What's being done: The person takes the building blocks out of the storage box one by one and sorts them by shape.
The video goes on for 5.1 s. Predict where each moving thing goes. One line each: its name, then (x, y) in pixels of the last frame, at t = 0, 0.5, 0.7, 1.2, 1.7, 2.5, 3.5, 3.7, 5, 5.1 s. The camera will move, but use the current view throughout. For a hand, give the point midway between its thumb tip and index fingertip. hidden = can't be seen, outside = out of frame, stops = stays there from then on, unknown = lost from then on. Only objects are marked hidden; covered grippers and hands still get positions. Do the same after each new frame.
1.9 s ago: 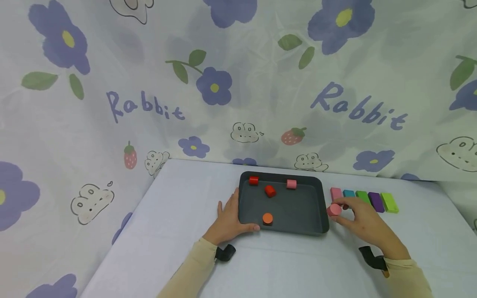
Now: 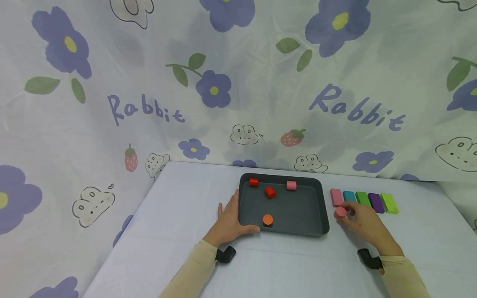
right hand: (332, 216) (333, 213) (332, 211) (325, 207) (314, 209) (294, 211) (266, 216) (264, 217) (261, 225) (261, 224)

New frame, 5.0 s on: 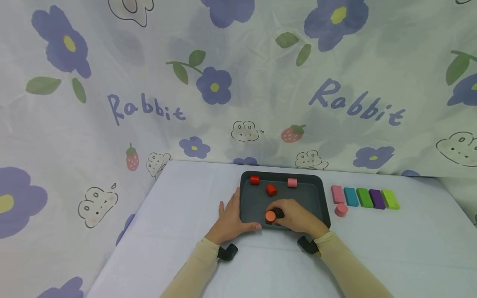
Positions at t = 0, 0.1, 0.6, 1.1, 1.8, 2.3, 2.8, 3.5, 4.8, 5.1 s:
orange cylinder block: (271, 217) (271, 216) (275, 211) (281, 210) (298, 213) (311, 216) (320, 215) (336, 211) (351, 207) (354, 207)
right hand: (262, 220) (262, 219) (265, 214) (272, 215) (289, 217) (302, 219) (312, 219) (327, 214) (344, 211) (347, 210)

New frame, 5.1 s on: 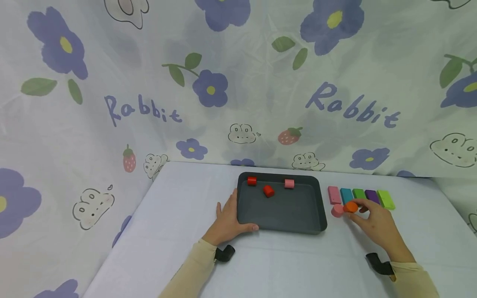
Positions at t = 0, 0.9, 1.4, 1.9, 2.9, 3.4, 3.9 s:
right hand: (344, 211) (346, 214) (346, 214) (347, 215) (344, 210) (336, 209) (324, 206)

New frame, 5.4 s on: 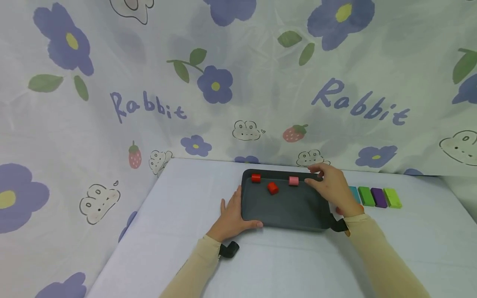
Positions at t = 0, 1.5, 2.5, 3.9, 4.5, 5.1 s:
pink cylinder block: (294, 180) (293, 181) (292, 183) (300, 182) (310, 184) (326, 192)
right hand: (301, 175) (286, 180) (284, 185) (293, 183) (304, 185) (319, 193)

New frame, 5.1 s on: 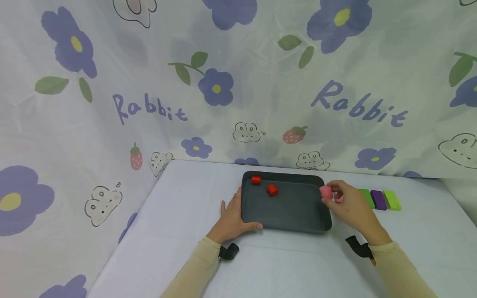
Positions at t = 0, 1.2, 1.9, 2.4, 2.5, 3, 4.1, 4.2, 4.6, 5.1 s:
pink cylinder block: (326, 192) (360, 205) (373, 206) (374, 207) (374, 207) (372, 210) stops
right hand: (319, 194) (352, 207) (366, 208) (369, 208) (369, 209) (367, 211) (364, 216) (364, 215) (366, 215) (363, 209)

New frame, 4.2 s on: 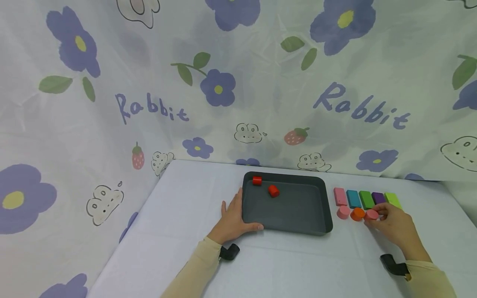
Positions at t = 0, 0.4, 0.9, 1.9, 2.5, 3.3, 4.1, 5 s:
right hand: (365, 217) (367, 217) (365, 211) (335, 200) (319, 192) (298, 185) (279, 183) (266, 185)

